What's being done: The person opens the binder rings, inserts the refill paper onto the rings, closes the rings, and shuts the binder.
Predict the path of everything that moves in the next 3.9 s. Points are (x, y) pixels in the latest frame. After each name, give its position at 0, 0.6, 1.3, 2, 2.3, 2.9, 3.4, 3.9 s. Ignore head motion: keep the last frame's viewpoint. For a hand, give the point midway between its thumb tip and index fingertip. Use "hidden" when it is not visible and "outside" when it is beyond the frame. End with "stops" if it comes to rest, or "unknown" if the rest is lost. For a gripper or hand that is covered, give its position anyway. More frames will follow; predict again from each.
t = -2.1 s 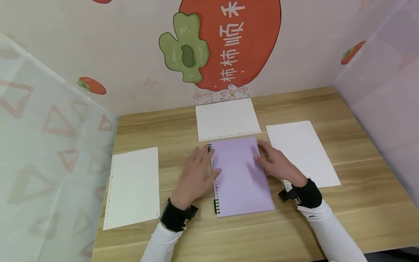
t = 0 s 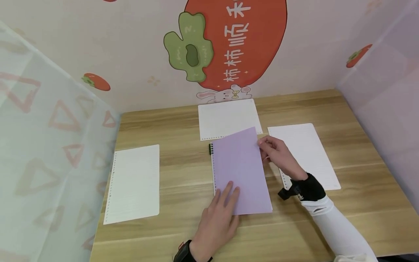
purple ring binder: (241, 173) (233, 176) (218, 177) stops
left hand: (235, 202) (215, 201) (164, 195) (160, 202) (163, 205) (164, 211) (170, 191) (192, 161)
right hand: (255, 146) (245, 168) (247, 167) unknown

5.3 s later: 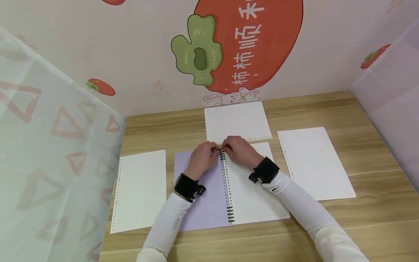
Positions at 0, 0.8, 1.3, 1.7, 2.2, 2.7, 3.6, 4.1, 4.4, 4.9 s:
left hand: (216, 151) (217, 161) (217, 161) (216, 161) (214, 162) (213, 163) (224, 207) (226, 210) stops
right hand: (220, 149) (221, 160) (221, 160) (222, 160) (224, 160) (225, 160) (227, 206) (229, 209) stops

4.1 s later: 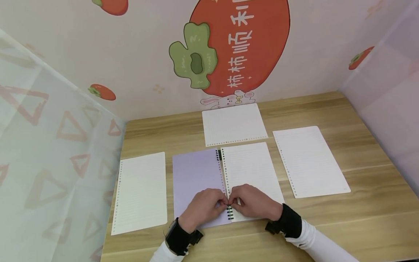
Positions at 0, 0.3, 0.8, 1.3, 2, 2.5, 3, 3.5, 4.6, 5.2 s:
left hand: (225, 207) (225, 208) (224, 208) (225, 222) (224, 222) (224, 223) (224, 222) (223, 222) (241, 191) (279, 187)
right hand: (227, 206) (227, 206) (228, 206) (231, 220) (230, 223) (230, 223) (230, 222) (231, 221) (262, 180) (301, 158)

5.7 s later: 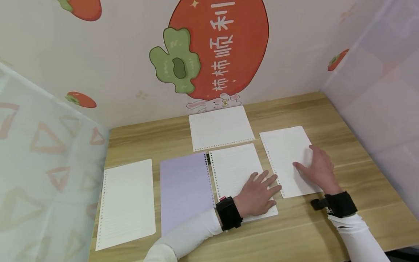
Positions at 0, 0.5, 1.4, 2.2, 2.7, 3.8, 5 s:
white punched refill sheet: (296, 160) (295, 159) (299, 157) (283, 164) (261, 174) (244, 181) (243, 181)
left hand: (276, 196) (277, 196) (275, 184) (249, 158) (229, 166) (207, 168) (214, 171)
right hand: (302, 155) (313, 151) (318, 154) (297, 162) (279, 168) (261, 172) (260, 174)

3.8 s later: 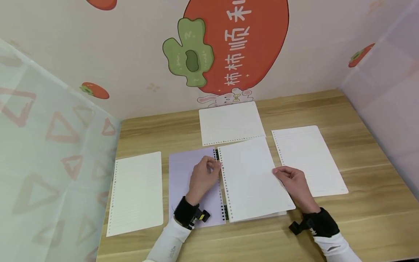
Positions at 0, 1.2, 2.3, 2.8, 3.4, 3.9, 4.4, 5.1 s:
white punched refill sheet: (309, 160) (309, 160) (309, 160) (309, 160) (309, 160) (316, 164) stops
left hand: (216, 164) (223, 168) (232, 216) (236, 213) (278, 184) (288, 188) stops
right hand: (271, 171) (270, 173) (273, 170) (291, 161) (318, 156) (322, 154) (328, 153) (331, 154)

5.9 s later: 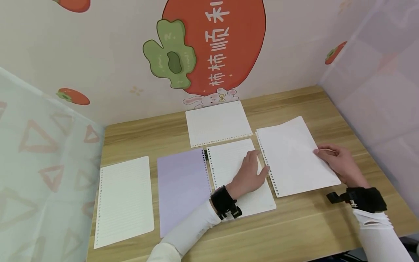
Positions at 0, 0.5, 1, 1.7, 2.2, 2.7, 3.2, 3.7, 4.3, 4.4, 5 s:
white punched refill sheet: (296, 156) (284, 163) (261, 170) (242, 175) (241, 175) stops
left hand: (262, 159) (245, 152) (225, 158) (207, 164) (207, 161) unknown
right hand: (313, 151) (300, 155) (280, 168) (262, 172) (259, 173) stops

